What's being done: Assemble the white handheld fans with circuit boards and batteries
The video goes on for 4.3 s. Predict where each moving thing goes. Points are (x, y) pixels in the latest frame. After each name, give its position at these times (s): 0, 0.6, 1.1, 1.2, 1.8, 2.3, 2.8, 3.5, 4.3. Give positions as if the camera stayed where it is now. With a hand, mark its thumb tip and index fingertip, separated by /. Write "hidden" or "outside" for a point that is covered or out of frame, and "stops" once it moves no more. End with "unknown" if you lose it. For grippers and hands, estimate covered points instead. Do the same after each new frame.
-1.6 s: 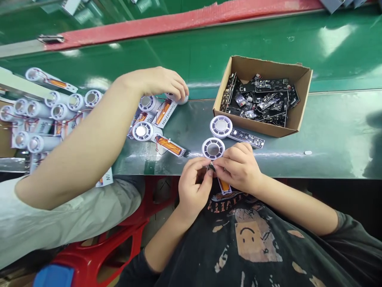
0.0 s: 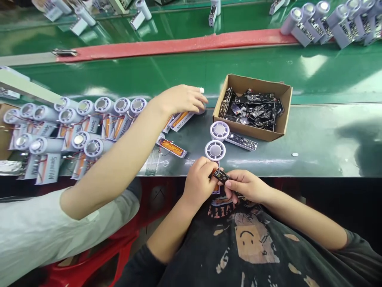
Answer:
black circuit board: (223, 177) (226, 172) (225, 169) (225, 169) (220, 171) (223, 173) (222, 170) (222, 169) (219, 165)
left hand: (216, 169)/(218, 171) (211, 163)/(212, 167) (207, 175)/(213, 167) (207, 177)/(214, 168) (206, 173)/(210, 167) (203, 174)/(209, 166) (208, 172)/(210, 163) (214, 165)/(218, 155) (217, 166)/(218, 155)
right hand: (223, 183)/(222, 187) (224, 172)/(227, 177) (224, 171)/(227, 176) (224, 171)/(227, 176) (217, 174)/(221, 179) (219, 167)/(222, 174) (220, 171)/(219, 173) (226, 169)/(218, 163) (223, 164)/(218, 158)

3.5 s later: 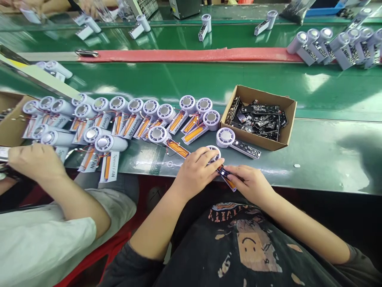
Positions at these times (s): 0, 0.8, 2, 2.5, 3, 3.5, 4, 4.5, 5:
white handheld fan with orange battery: (217, 163) (217, 164) (217, 169) (218, 170) (218, 169) (220, 169) (220, 169) (221, 169) (238, 159)
black circuit board: (226, 174) (223, 170) (224, 169) (224, 169) (225, 169) (233, 170) (232, 170) (233, 171) (250, 162)
left hand: (218, 170)/(223, 160) (221, 170)/(222, 160) (221, 169)/(221, 167) (223, 170)/(223, 166) (223, 170)/(223, 167) (224, 171)/(223, 166) (223, 170)/(223, 166) (226, 170)/(226, 166) (208, 165)/(212, 153)
right hand: (230, 174)/(222, 168) (227, 170)/(222, 163) (226, 169)/(226, 168) (225, 169)/(226, 168) (225, 168)/(226, 169) (237, 174)/(232, 165) (245, 174)/(243, 167) (241, 176)/(238, 167) (251, 169)/(250, 158)

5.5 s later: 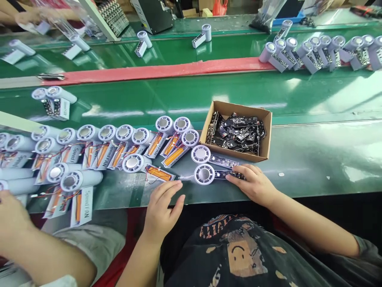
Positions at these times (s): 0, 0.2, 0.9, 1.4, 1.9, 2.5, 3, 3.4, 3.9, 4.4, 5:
white handheld fan with orange battery: (213, 174) (209, 175) (206, 177) (206, 176) (220, 182) (237, 188) (290, 170) (291, 141) (289, 139) hidden hidden
black circuit board: (226, 175) (223, 175) (221, 179) (222, 177) (232, 183) (245, 187) (295, 176) (293, 149) hidden hidden hidden
white handheld fan with circuit board: (209, 157) (208, 157) (212, 160) (213, 159) (227, 166) (247, 175) (315, 169) (314, 142) (312, 137) hidden hidden
white handheld fan with orange battery: (144, 167) (144, 167) (144, 167) (144, 166) (145, 164) (144, 162) (145, 163) (146, 162) (150, 165) (163, 180) (209, 177)
white handheld fan with orange battery: (184, 144) (184, 144) (184, 144) (184, 144) (184, 144) (184, 144) (184, 144) (184, 144) (184, 144) (191, 150) (225, 165)
left hand: (177, 194)/(181, 186) (175, 192)/(181, 184) (198, 181)/(204, 171) (157, 174)/(152, 160) (176, 161)/(174, 153) (181, 163)/(177, 152) (180, 163)/(178, 154) (179, 163)/(175, 151) (149, 180)/(156, 162) (169, 193)/(167, 173) (204, 183)/(211, 171)
right hand: (238, 182)/(226, 179) (233, 184)/(222, 177) (234, 195)/(222, 178) (235, 192)/(222, 179) (243, 186)/(233, 183) (258, 193)/(247, 189) (302, 187)/(298, 178) (297, 161)/(294, 148) (263, 212)/(253, 212) (178, 180)/(186, 172) (258, 154)/(242, 151)

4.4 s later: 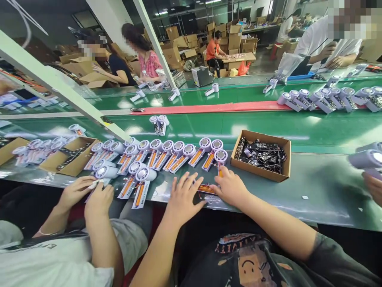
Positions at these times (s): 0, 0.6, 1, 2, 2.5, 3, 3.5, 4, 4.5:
white handheld fan with orange battery: (196, 187) (238, 188) (238, 185) (235, 187) (231, 183) (229, 198) (230, 196) stops
white handheld fan with orange battery: (221, 164) (249, 178) stops
black circuit board: hidden hidden hidden hidden hidden (221, 211) (216, 206) (218, 211) (212, 204)
left hand: (200, 197)/(202, 179) (231, 192)/(238, 182) (227, 195)/(231, 183) unknown
right hand: (210, 186)/(215, 182) (278, 172)/(264, 169) (267, 149)/(262, 151) (245, 197)/(240, 194) (234, 206)/(232, 202) (227, 211)/(226, 205) (229, 209)/(226, 202) (232, 203)/(229, 203) (237, 195)/(234, 198)

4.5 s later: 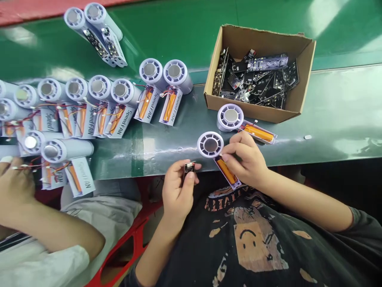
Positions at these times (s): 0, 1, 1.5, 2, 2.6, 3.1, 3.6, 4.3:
black circuit board: (189, 170) (195, 173) (191, 174) (193, 170) (204, 172) (207, 172) (201, 172) (212, 179)
left hand: (192, 170)/(190, 163) (205, 175)/(201, 161) (205, 170)/(200, 168) (203, 173)/(198, 159) (203, 174)/(208, 163) (206, 175)/(210, 164) (203, 176)/(205, 162) (206, 183)/(219, 173)
right hand: (223, 154)/(220, 158) (211, 167)/(212, 168) (211, 169)/(209, 163) (211, 165)/(212, 166) (211, 164)/(214, 167) (213, 165)/(215, 169) (224, 165)/(221, 161) (226, 166)/(217, 167)

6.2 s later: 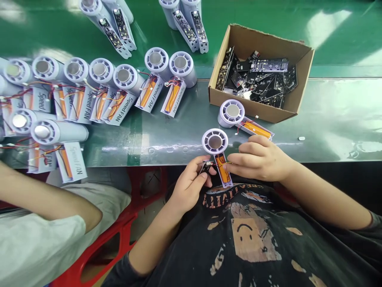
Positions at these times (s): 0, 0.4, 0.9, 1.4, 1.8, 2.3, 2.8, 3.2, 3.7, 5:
left hand: (205, 172)/(210, 157) (206, 175)/(211, 156) (208, 169)/(208, 158) (210, 170)/(212, 169) (208, 170)/(204, 160) (210, 170)/(209, 161) (212, 175)/(212, 163) (204, 170)/(204, 162) (203, 171)/(202, 163) (210, 169)/(209, 169)
right hand: (234, 165)/(227, 172) (229, 165)/(222, 166) (216, 166)/(216, 171) (217, 168)/(217, 174) (215, 164)/(214, 169) (214, 162)/(222, 168) (214, 163)/(216, 171) (231, 160)/(223, 158) (230, 147)/(228, 148) (213, 167)/(211, 169)

